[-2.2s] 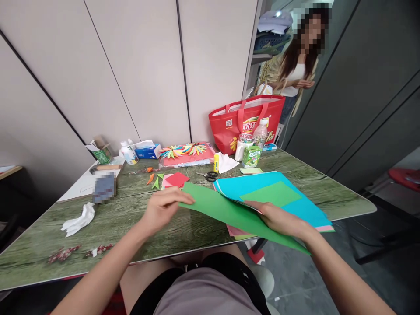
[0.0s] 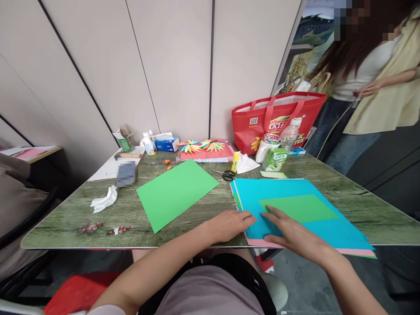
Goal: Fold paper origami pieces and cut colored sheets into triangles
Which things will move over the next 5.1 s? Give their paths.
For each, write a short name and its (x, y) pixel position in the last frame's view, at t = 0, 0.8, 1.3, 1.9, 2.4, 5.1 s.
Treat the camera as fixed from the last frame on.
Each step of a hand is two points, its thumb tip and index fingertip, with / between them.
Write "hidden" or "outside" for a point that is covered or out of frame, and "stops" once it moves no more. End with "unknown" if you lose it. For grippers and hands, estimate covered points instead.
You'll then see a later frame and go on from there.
large green paper sheet: (177, 192) (177, 192) (177, 192) (177, 192) (172, 186) (209, 213)
bright blue paper sheet: (295, 219) (280, 197) (251, 197) (186, 181) (198, 150) (182, 200)
left hand: (248, 229)/(254, 226) (257, 201)/(259, 202) (216, 173)/(221, 173) (163, 192)/(161, 187) (164, 223)/(175, 207) (246, 238)/(244, 236)
right hand: (265, 237)/(261, 214) (266, 223)/(266, 208) (278, 222)/(269, 209) (205, 202)/(200, 184) (220, 167)/(212, 155) (259, 232)/(264, 238)

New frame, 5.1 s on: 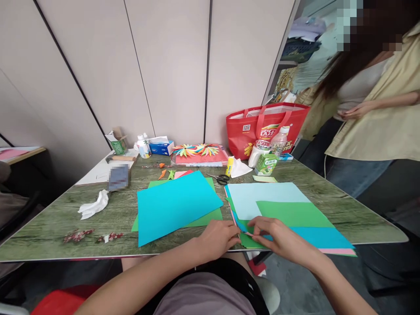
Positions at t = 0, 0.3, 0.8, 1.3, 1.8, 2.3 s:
left hand: (241, 242)/(239, 240) (247, 237)/(244, 233) (247, 239)/(243, 243) (246, 238)/(245, 239) (242, 239)/(242, 230) (252, 226)/(251, 225)
right hand: (254, 235)/(259, 241) (256, 237)/(255, 242) (255, 238)/(244, 225) (253, 233)/(245, 229) (254, 234)/(242, 230) (255, 238)/(247, 220)

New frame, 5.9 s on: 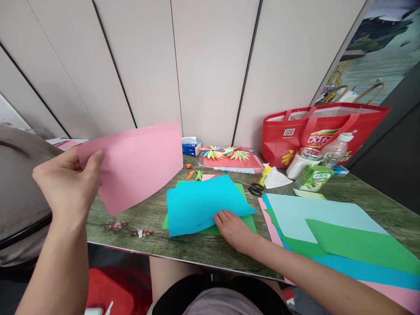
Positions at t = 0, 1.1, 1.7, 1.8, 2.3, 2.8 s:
large green paper sheet: (213, 229) (213, 229) (213, 229) (213, 229) (182, 174) (136, 138)
bright blue paper sheet: (205, 203) (343, 233) stops
large pink paper sheet: (135, 166) (208, 200) (208, 209) (208, 209) (211, 199) (171, 142)
left hand: (103, 156)/(101, 152) (170, 229)/(180, 222) (161, 198)/(160, 193) (164, 196)/(162, 191) (179, 192)/(178, 188) (153, 161)/(149, 160)
right hand: (227, 228)/(218, 224) (383, 271)/(361, 247) (253, 196)/(252, 191) (244, 197)/(245, 192) (246, 187)/(243, 183) (217, 197)/(219, 178)

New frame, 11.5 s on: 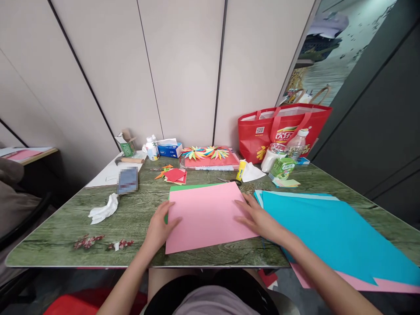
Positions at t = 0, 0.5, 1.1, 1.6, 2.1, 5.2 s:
large pink paper sheet: (209, 215) (213, 210) (213, 210) (213, 210) (217, 204) (179, 187)
left hand: (180, 218)/(177, 205) (178, 205)/(174, 197) (165, 196)/(161, 190) (173, 189)/(166, 187) (187, 194)/(183, 187) (160, 212)/(157, 203)
right hand: (239, 219)/(236, 204) (267, 189)/(268, 190) (266, 193)/(273, 193) (266, 192)/(273, 195) (266, 193)/(272, 194) (217, 179)/(209, 178)

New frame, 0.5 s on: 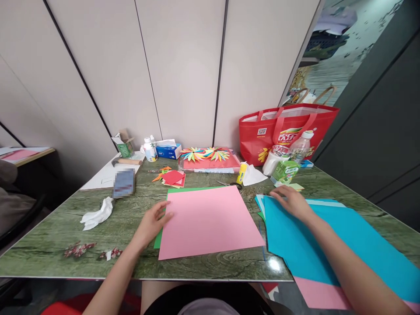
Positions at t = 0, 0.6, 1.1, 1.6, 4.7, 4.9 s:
large pink paper sheet: (208, 220) (208, 220) (208, 220) (216, 213) (173, 197) (192, 186)
left hand: (174, 213)/(171, 204) (161, 202)/(157, 196) (170, 195)/(163, 193) (184, 201)/(181, 193) (153, 222)/(151, 212) (168, 215)/(150, 194)
right hand: (270, 196)/(270, 196) (268, 199)/(275, 199) (268, 198)/(275, 201) (268, 199)/(275, 200) (216, 187)/(207, 186) (218, 193)/(206, 188)

